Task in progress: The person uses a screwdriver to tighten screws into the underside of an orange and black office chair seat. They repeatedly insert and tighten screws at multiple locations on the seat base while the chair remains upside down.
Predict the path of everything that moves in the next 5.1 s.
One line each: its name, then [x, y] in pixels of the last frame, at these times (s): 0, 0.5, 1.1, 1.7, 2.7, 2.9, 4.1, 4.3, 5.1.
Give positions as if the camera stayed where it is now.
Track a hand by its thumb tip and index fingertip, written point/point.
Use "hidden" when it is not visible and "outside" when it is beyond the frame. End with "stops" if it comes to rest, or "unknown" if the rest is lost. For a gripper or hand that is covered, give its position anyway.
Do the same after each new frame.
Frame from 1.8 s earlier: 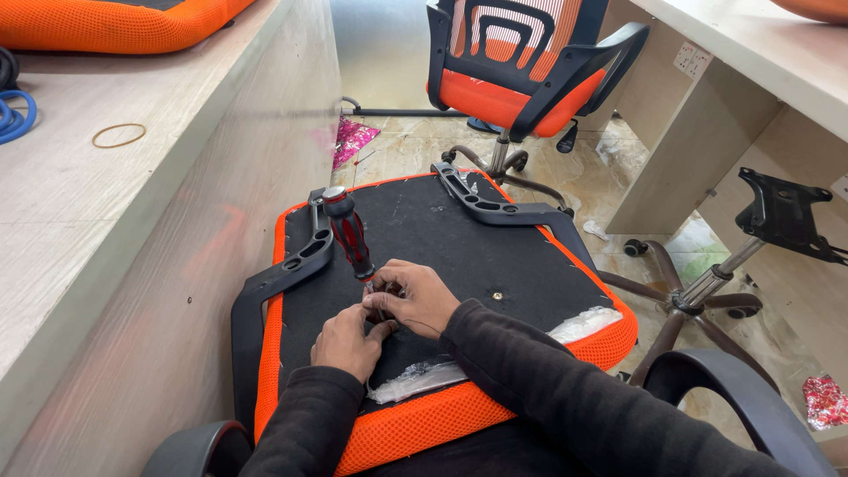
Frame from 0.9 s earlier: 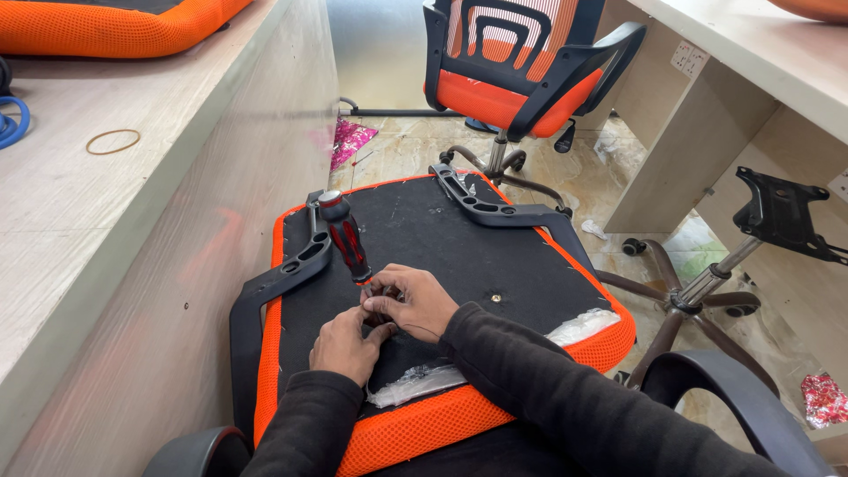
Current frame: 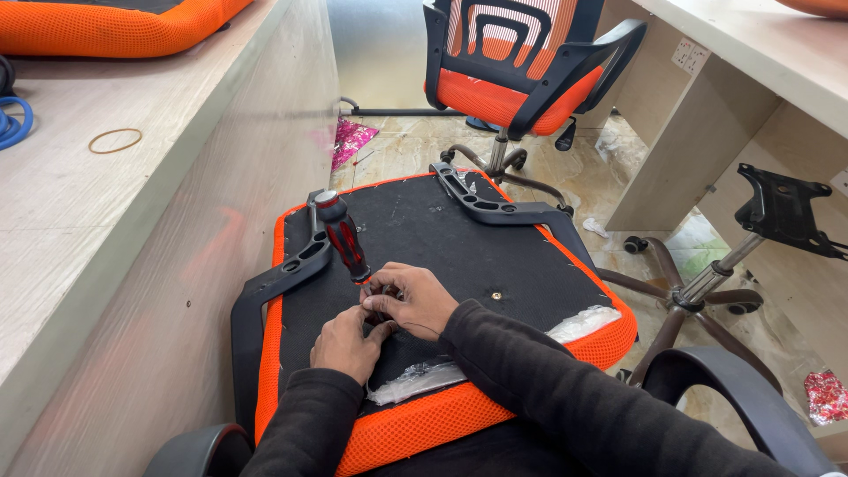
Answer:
red and black screwdriver: [352, 257] [351, 257] [347, 258] [350, 260] [364, 254] stops

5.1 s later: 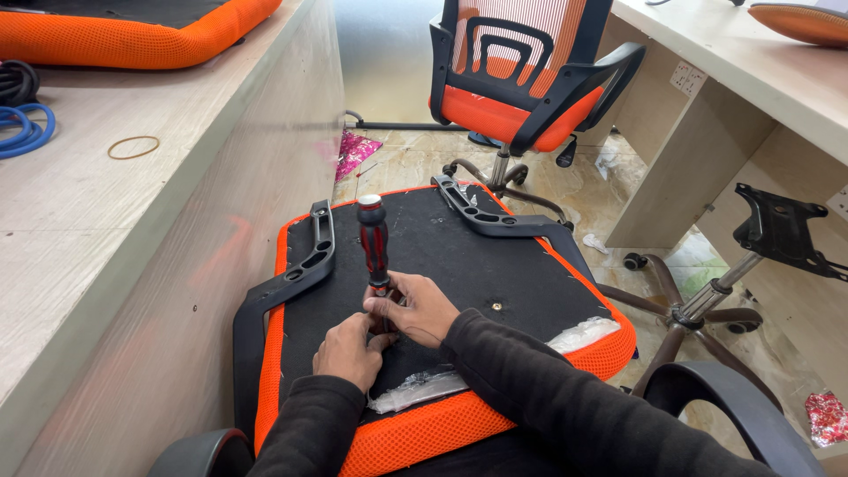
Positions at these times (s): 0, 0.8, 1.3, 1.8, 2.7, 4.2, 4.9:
red and black screwdriver: [376, 261] [389, 224] [416, 214] [415, 220] [478, 211] [510, 228] [510, 221]
left hand: [387, 337]/[380, 333] [396, 328]/[391, 319] [449, 342]/[448, 332] [449, 351]/[448, 345] [502, 319]/[501, 307] [504, 306]/[498, 299] [489, 300]/[486, 295]
right hand: [366, 304]/[370, 303] [401, 261]/[390, 263] [427, 250]/[419, 255] [430, 255]/[422, 259] [486, 242]/[480, 247] [503, 264]/[500, 260] [496, 265]/[498, 252]

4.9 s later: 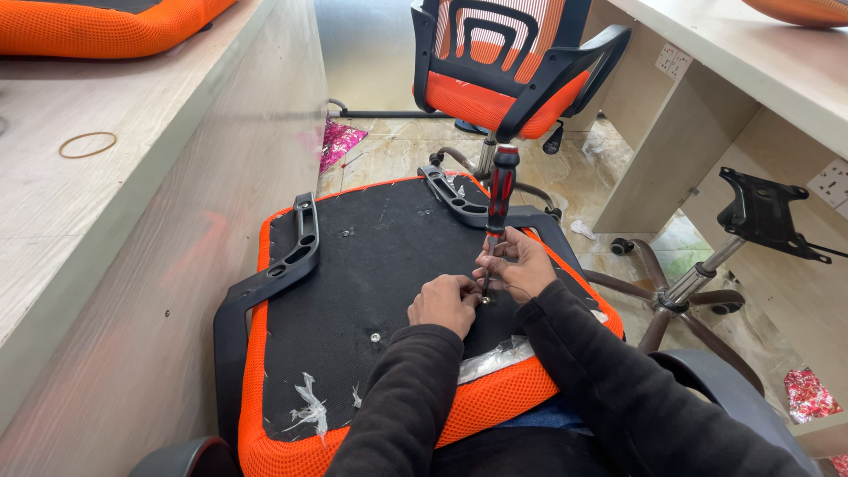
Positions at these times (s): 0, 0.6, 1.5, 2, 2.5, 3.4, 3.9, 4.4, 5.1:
red and black screwdriver: [497, 213] [491, 216] [473, 225] [480, 223] [490, 222] [483, 223] [471, 227] [482, 225] [490, 217]
left hand: [477, 295]/[473, 290] [487, 298]/[475, 294] [488, 295]/[480, 287] [490, 297]/[480, 291] [490, 292]/[486, 289] [492, 295]/[482, 287] stops
right hand: [483, 259]/[486, 245] [481, 264]/[483, 251] [476, 254]/[472, 249] [476, 236]/[471, 236] [496, 227]/[474, 237] [480, 247]/[480, 225] [473, 263]/[472, 251] [476, 263]/[477, 250] [475, 262]/[478, 255]

